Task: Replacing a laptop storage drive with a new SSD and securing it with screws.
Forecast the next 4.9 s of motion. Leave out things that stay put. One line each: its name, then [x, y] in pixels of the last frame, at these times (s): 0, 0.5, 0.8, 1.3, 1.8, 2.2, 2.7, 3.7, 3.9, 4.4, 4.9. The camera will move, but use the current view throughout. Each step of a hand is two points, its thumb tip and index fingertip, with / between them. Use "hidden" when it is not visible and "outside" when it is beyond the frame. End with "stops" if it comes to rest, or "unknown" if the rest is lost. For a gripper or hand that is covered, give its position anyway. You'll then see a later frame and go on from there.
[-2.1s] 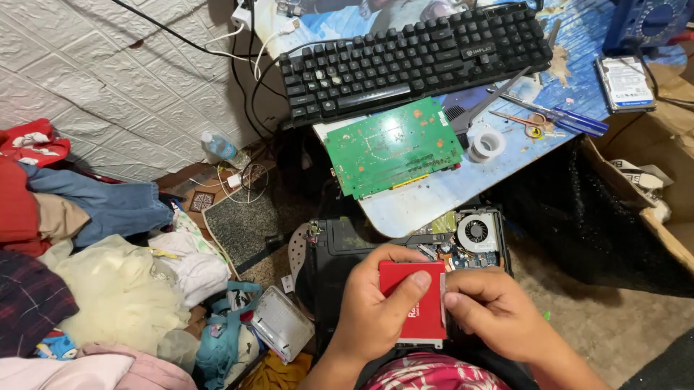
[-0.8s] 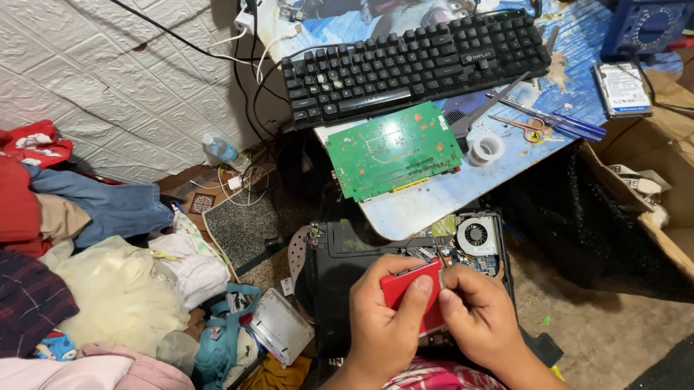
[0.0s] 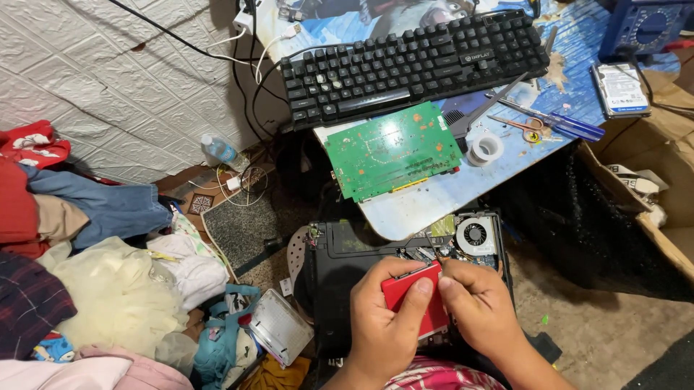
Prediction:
red Ramsta SSD with metal caddy: [416, 301] [411, 298] [408, 304] [392, 296] [392, 294] [411, 282] [441, 288] [436, 290] stops
thin screwdriver with yellow handle: [449, 257] [455, 254] [465, 284] hidden hidden hidden hidden hidden hidden hidden hidden
left hand: [424, 279]/[424, 270] [419, 274]/[417, 265] [417, 276]/[415, 269] [398, 267]/[398, 261] [399, 268]/[400, 260] [393, 271]/[385, 232] [410, 286]/[412, 248] [401, 288]/[407, 250] [401, 287]/[408, 253] [404, 282]/[414, 254] [398, 286]/[416, 252]
right hand: [440, 278]/[462, 302] [443, 266]/[432, 274] [435, 274]/[441, 289] [426, 304]/[424, 314] [424, 311]/[426, 312] [436, 292]/[430, 279] [496, 267]/[455, 261] [461, 273]/[443, 264] [453, 284]/[437, 265] [455, 285]/[436, 261] [461, 289]/[443, 261]

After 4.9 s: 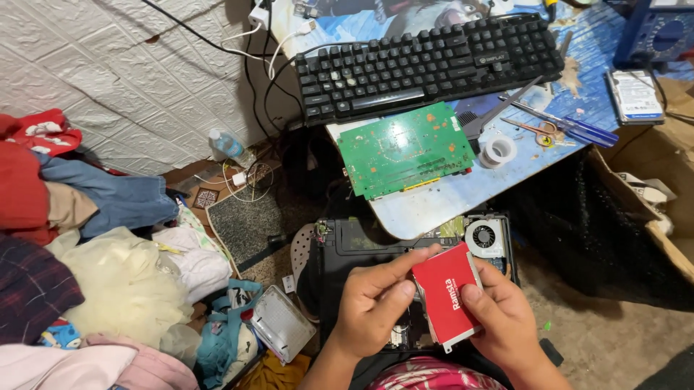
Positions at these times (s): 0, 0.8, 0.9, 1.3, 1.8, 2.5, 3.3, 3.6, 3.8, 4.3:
red Ramsta SSD with metal caddy: [448, 294] [447, 290] [447, 291] [455, 293] [465, 297] [457, 289] [477, 296] [477, 304] [484, 311] [483, 313]
left hand: [410, 283]/[428, 250] [418, 285]/[420, 243] [417, 286]/[419, 245] [420, 308]/[415, 253] [430, 325]/[420, 271] [412, 301]/[417, 290] [440, 291]/[454, 283] [444, 296]/[445, 305] [455, 304]/[452, 306] [451, 297]/[456, 302]
right hand: [470, 289]/[451, 261] [465, 286]/[449, 263] [465, 291]/[450, 269] [475, 291]/[457, 268] [487, 298]/[468, 270] [488, 293]/[477, 261] [506, 280]/[492, 263] [504, 291]/[492, 275] [508, 298]/[494, 278] [507, 301]/[492, 283]

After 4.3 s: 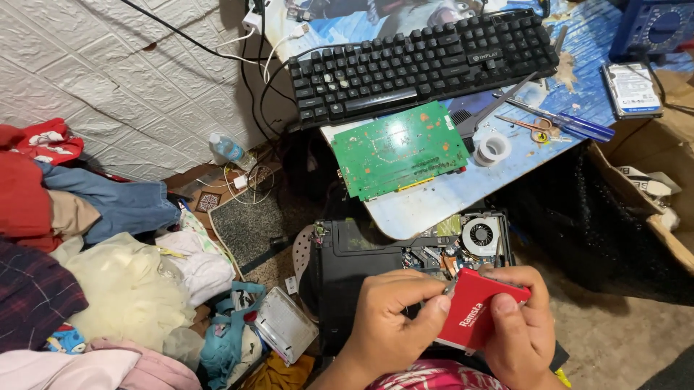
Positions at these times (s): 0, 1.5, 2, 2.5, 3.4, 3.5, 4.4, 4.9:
left hand: [445, 295]/[451, 300] [439, 296]/[421, 317] [437, 321]/[421, 330] [435, 307]/[406, 331] [444, 295]/[412, 329] [451, 296]/[430, 326] [446, 310]/[442, 332] [433, 323]/[430, 335]
right hand: [504, 298]/[489, 280] [491, 287]/[475, 277] [498, 283]/[485, 271] [492, 305]/[481, 286] [494, 308]/[486, 288] [503, 299]/[494, 282] [518, 301]/[513, 283] [482, 291]/[471, 282]

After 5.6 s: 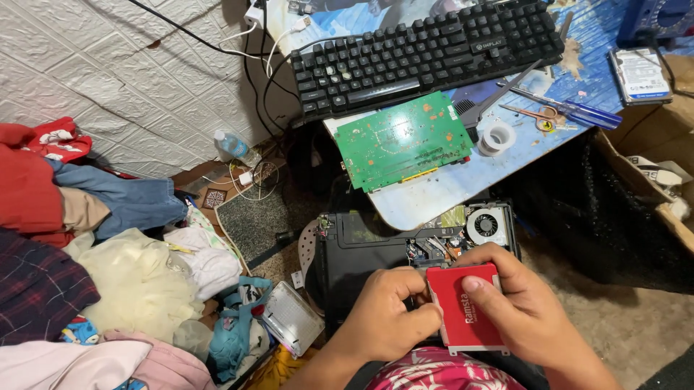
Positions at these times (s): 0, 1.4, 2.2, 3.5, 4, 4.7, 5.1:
red Ramsta SSD with metal caddy: [467, 307] [471, 306] [480, 294] [451, 300] [447, 289] [447, 284] [440, 317]
left hand: [432, 310]/[429, 317] [450, 322]/[440, 328] [459, 317]/[457, 308] [419, 295]/[424, 260] [416, 295]/[404, 262] [459, 312]/[413, 242] [429, 313]/[467, 281]
right hand: [470, 279]/[459, 276] [474, 275]/[463, 268] [491, 264]/[478, 255] [477, 285]/[470, 249] [473, 290]/[464, 278] [478, 289]/[471, 264] [499, 279]/[497, 246]

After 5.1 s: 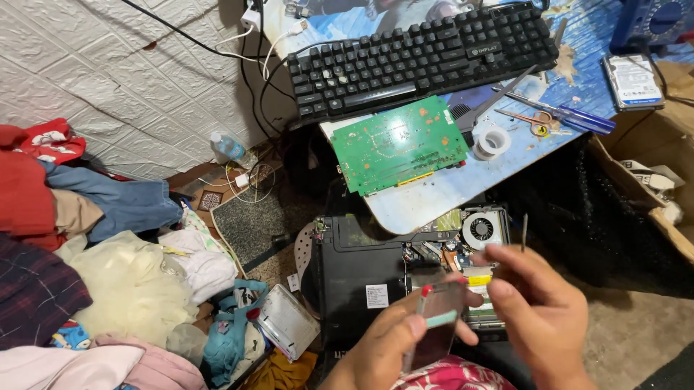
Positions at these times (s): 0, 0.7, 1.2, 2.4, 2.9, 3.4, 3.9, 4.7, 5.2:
red Ramsta SSD with metal caddy: [436, 322] [438, 314] [437, 316] [431, 278] [419, 276] [421, 293] [425, 281] stops
thin screwdriver with yellow handle: [524, 243] hidden hidden hidden hidden hidden [569, 146] [561, 69] [545, 68]
left hand: [424, 318]/[463, 285] [414, 279]/[429, 285] [411, 285]/[418, 301] [420, 285]/[430, 276] [437, 289]/[395, 230] [436, 288]/[427, 237] [438, 268]/[426, 232] [435, 272]/[424, 236] [434, 274]/[421, 237]
right hand: [494, 283]/[493, 250] [466, 292]/[458, 285] [459, 285]/[457, 295] [461, 288]/[453, 262] [442, 316]/[439, 283] [582, 175]/[578, 164] [545, 153]/[544, 149] [553, 81]/[550, 78] [542, 80]/[544, 74]

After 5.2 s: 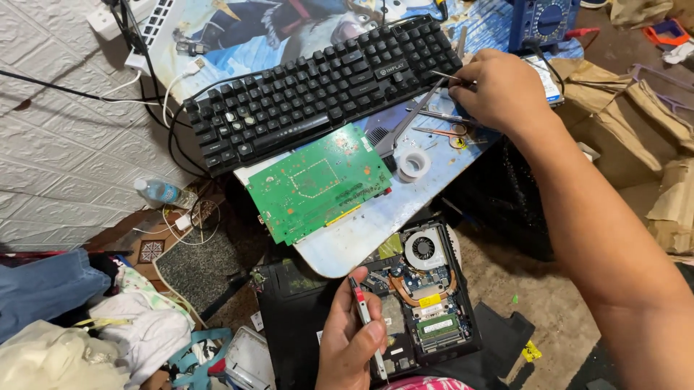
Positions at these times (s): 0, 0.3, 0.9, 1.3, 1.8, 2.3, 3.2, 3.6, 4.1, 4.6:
red Ramsta SSD with metal caddy: [369, 324] [370, 326] [381, 319] [383, 318] [376, 326] [379, 326] [385, 325] stops
thin screwdriver with yellow handle: [455, 78] [450, 83] hidden hidden hidden [440, 341] [452, 297] [434, 292] [441, 291] [440, 293]
left hand: [377, 316]/[364, 270] [380, 319]/[367, 272] [393, 323]/[369, 268] [411, 336]/[365, 270] [413, 344]/[351, 277] [414, 347]/[354, 278] [420, 357]/[358, 279] [422, 355]/[361, 283] [421, 354]/[360, 283] [424, 356]/[367, 285]
right hand: [454, 90]/[455, 83] [454, 88]/[457, 85] [461, 146]/[467, 157] [412, 305]/[409, 303] [411, 321]/[404, 317] [413, 323]/[407, 312] [416, 321]/[423, 317] [415, 323]/[422, 320] [417, 322]/[422, 322] [423, 320]/[425, 322]

